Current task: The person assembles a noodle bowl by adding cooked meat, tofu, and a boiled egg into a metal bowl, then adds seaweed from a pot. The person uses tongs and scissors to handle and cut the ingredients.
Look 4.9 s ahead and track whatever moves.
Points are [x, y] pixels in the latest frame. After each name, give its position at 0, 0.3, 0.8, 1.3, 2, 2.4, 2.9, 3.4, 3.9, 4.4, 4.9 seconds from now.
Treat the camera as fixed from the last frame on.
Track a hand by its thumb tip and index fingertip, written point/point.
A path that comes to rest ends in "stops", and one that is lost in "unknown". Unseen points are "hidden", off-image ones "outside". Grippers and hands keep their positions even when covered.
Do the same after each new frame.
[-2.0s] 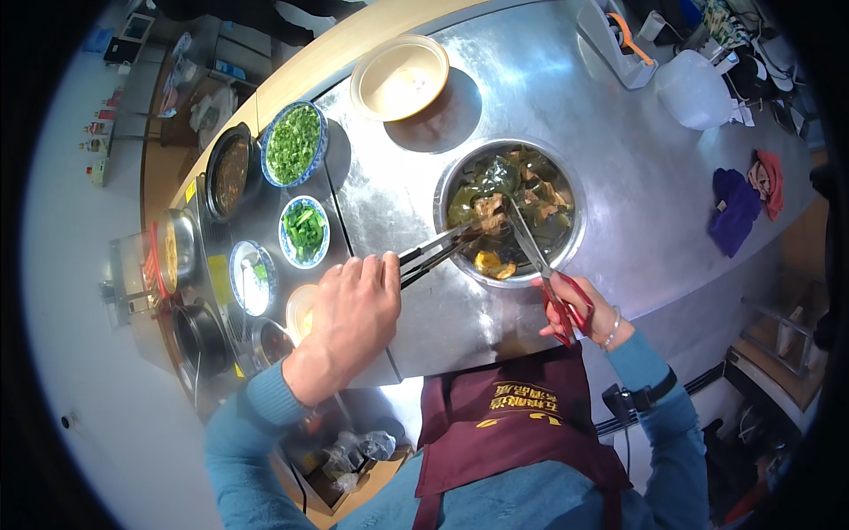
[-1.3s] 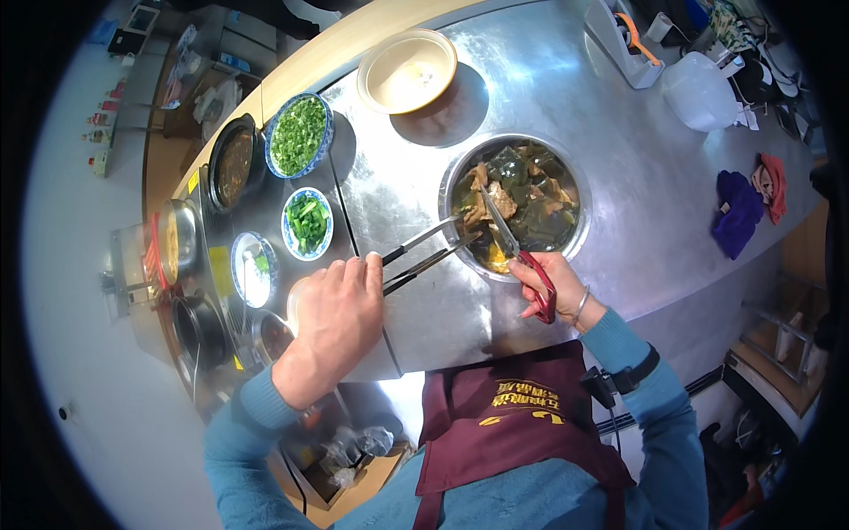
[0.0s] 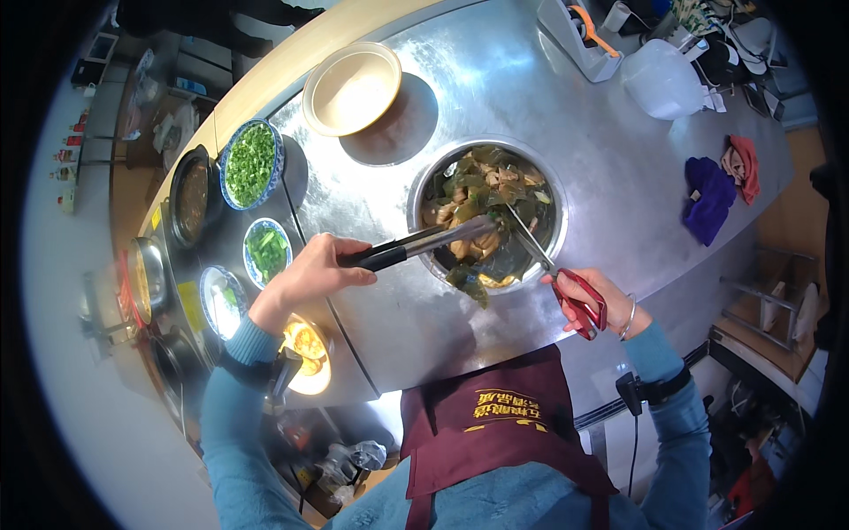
metal tongs with black grips: [418, 244] [410, 249] [412, 264] [402, 268] [408, 248] [413, 248] [419, 273] [406, 273] [387, 209] [437, 342] [500, 336]
red-handled scissors: [552, 269] [566, 282] [547, 253] [552, 259] [555, 262] [553, 260] [575, 268] [534, 246] [577, 248] [738, 189] [707, 221]
large brown tofu slab: hidden [469, 206] [470, 208] [467, 207] [471, 207] [484, 213] [498, 209] [502, 202] [447, 208] [460, 210] [460, 210]
left hand: [371, 277]/[373, 255] [363, 289]/[363, 258] [345, 307]/[365, 268] [358, 312]/[363, 269] [371, 295]/[357, 272] [375, 291]/[368, 270] [372, 321]/[375, 283] [369, 312]/[369, 280] [384, 320]/[380, 327] [464, 319]/[464, 305] [537, 382]/[505, 398]
right hand: [559, 275]/[544, 286] [582, 286]/[558, 302] [553, 243]/[538, 269] [550, 273]/[561, 289] [564, 269]/[557, 288] [563, 264]/[549, 284] [589, 265]/[565, 283] [524, 257]/[536, 272] [594, 284]/[587, 252] [735, 215]/[745, 187] [712, 254]/[708, 222]

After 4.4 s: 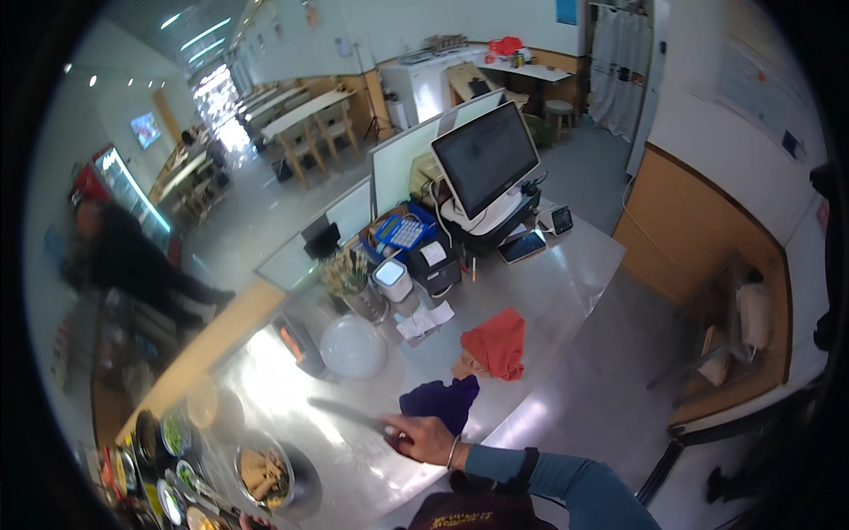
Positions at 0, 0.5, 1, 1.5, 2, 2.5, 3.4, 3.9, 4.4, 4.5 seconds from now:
metal tongs with black grips: [228, 514] [258, 519] [226, 501] [224, 488] [232, 499] [232, 506] [241, 500] stops
red-handled scissors: [371, 421] [440, 433] [333, 483] [301, 491] [295, 479] [292, 479] [289, 486] [300, 493] [287, 486] [291, 488]
left hand: [239, 508]/[248, 505] outside [233, 518]/[214, 498] [221, 506]/[213, 494] [222, 520]/[218, 504] [222, 526]/[216, 510] [240, 526]/outside stops
right hand: [391, 438]/[380, 416] [456, 457]/[444, 433] [339, 495]/[339, 488] [300, 496]/[309, 499] [291, 481]/[304, 490] [288, 474]/[304, 494] [288, 483]/[290, 494] [298, 491]/[306, 505] [283, 492]/[292, 497] [290, 497]/[298, 501]

